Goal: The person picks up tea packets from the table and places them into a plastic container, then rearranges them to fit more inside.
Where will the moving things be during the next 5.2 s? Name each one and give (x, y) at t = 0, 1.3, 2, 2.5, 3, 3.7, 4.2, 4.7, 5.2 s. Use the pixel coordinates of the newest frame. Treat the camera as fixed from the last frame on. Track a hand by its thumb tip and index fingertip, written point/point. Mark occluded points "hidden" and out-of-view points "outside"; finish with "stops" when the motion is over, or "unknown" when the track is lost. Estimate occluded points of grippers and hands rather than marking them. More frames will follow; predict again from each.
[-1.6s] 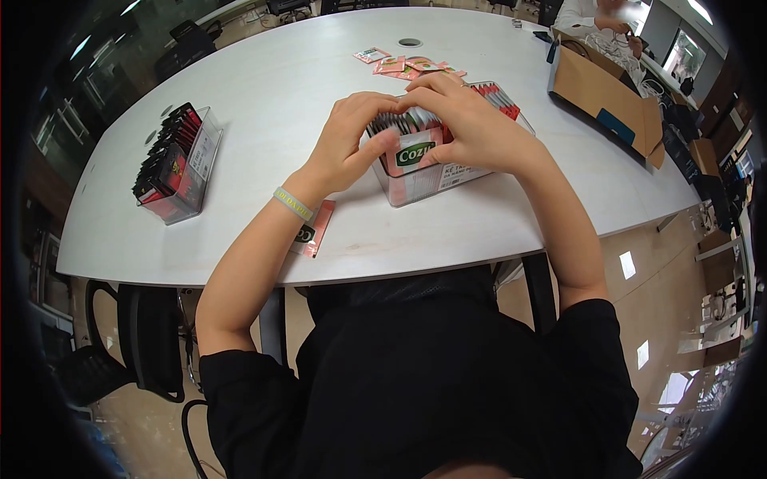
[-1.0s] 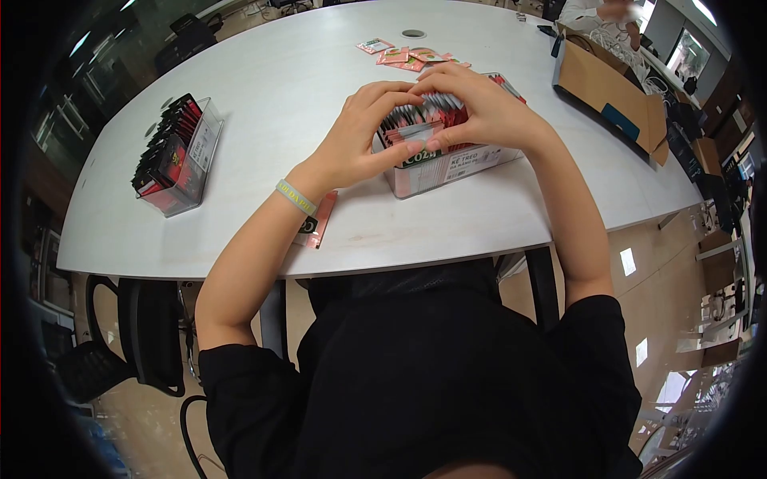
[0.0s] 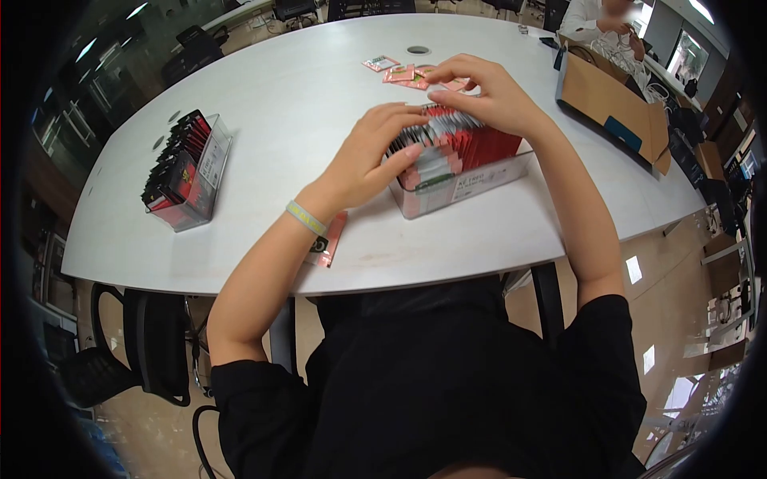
pink Cozy tea packet: hidden hidden (351, 140) (335, 112) (400, 112) (438, 109) (429, 157) (430, 162) (430, 163)
pink Cozy tea packet: hidden hidden (351, 152) (325, 164) stops
left hand: (411, 151)/(425, 123) (370, 114)/(362, 92) (361, 155)/(342, 140) (342, 123)/(322, 141) (413, 123)/(418, 87) (415, 154)/(412, 100) (415, 151)/(414, 104) stops
right hand: (434, 100)/(429, 81) (391, 84)/(431, 98) (366, 96)/(371, 90) (441, 125)/(437, 101) (435, 115)/(430, 85) (466, 92)/(461, 87) (439, 150)/(434, 145) (432, 163)/(434, 156) (429, 163)/(426, 155)

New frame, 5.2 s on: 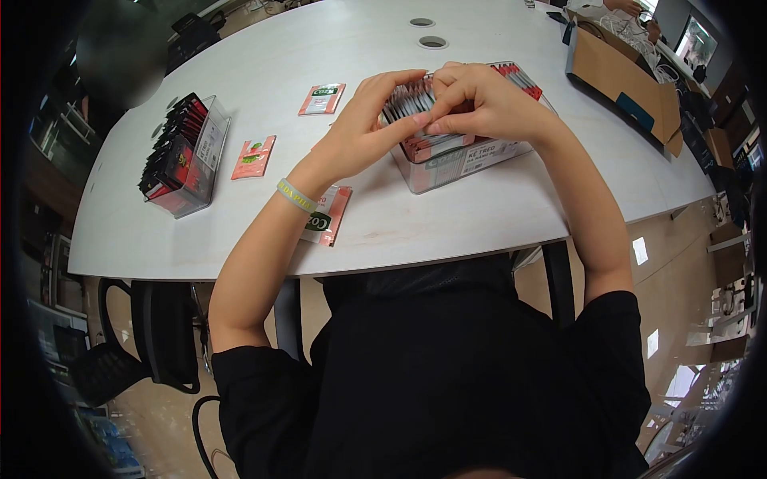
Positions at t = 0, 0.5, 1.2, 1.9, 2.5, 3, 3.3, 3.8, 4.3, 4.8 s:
pink Cozy tea packet: (324, 138) (324, 138) (324, 138) (324, 138) (324, 138) (324, 138) (324, 138) (347, 139) (343, 123) (423, 93)
right hand: (435, 134)/(432, 126) (466, 118)/(461, 110) (459, 145)/(458, 136) (485, 138)/(483, 131) (477, 136)/(475, 129) (474, 138)/(472, 129) (468, 139)/(465, 129) (471, 111)/(473, 106) (460, 97)/(461, 93) (440, 87)/(432, 84)

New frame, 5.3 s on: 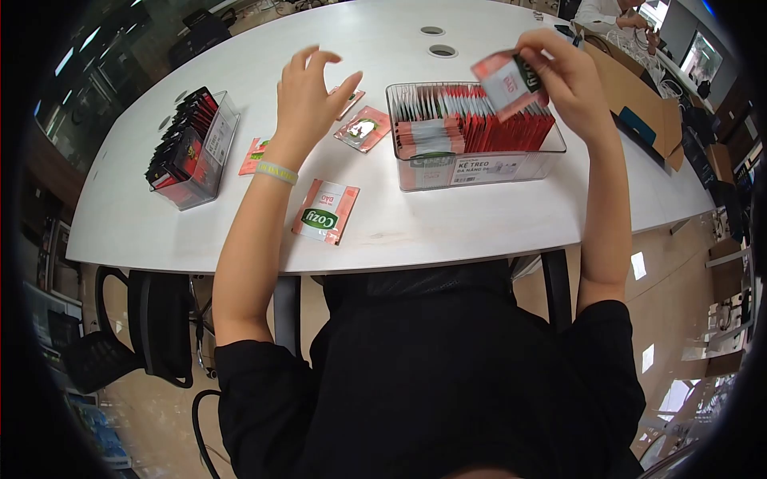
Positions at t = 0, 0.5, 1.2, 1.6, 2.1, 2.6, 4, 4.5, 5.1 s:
pink Cozy tea packet: (511, 83) (481, 138) (480, 138) (484, 140) (484, 140) (484, 140) hidden hidden hidden
pink Cozy tea packet: (350, 103) (344, 98) (344, 96) (378, 37) (456, 63) (491, 104) (480, 136) stops
pink Cozy tea packet: (255, 156) (255, 156) (255, 156) (255, 156) (255, 156) (264, 153) (270, 141) (288, 123) (297, 99)
left hand: (358, 77)/(337, 63) (353, 107)/(332, 97) (345, 105)/(335, 108) (365, 62)/(376, 39) (408, 97)/(400, 43) (274, 162)/(253, 131) (278, 148)/(257, 121) (297, 122)/(284, 104) (306, 93)/(291, 77)
right hand: (528, 51)/(516, 49) (490, 138)/(489, 111) (477, 129)/(480, 99) (477, 94)/(470, 67) (486, 75)/(477, 64) (505, 91)/(500, 85) (486, 133)/(493, 116) (485, 142)/(493, 116) (482, 143)/(488, 117)

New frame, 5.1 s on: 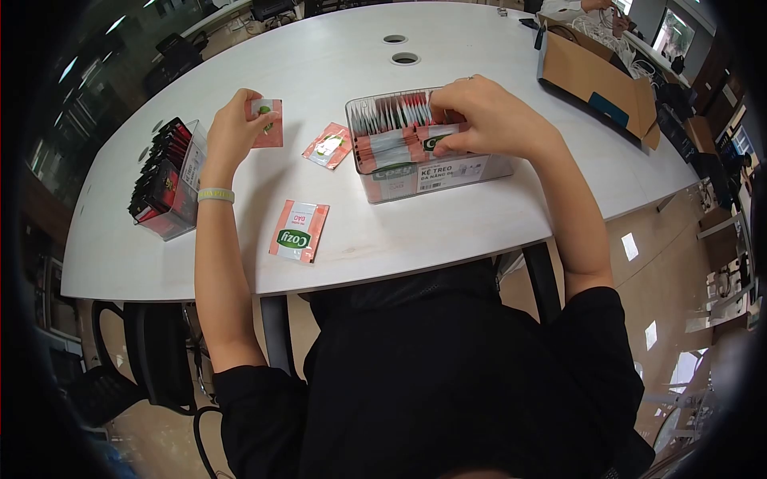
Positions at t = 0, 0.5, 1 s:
pink Cozy tea packet: (264, 123) (291, 101) (346, 114)
left hand: (273, 116)/(257, 101) (302, 91)/(280, 79) (350, 126)/(336, 125)
right hand: (445, 148)/(449, 121) (440, 153)/(453, 118) (416, 129)/(401, 109)

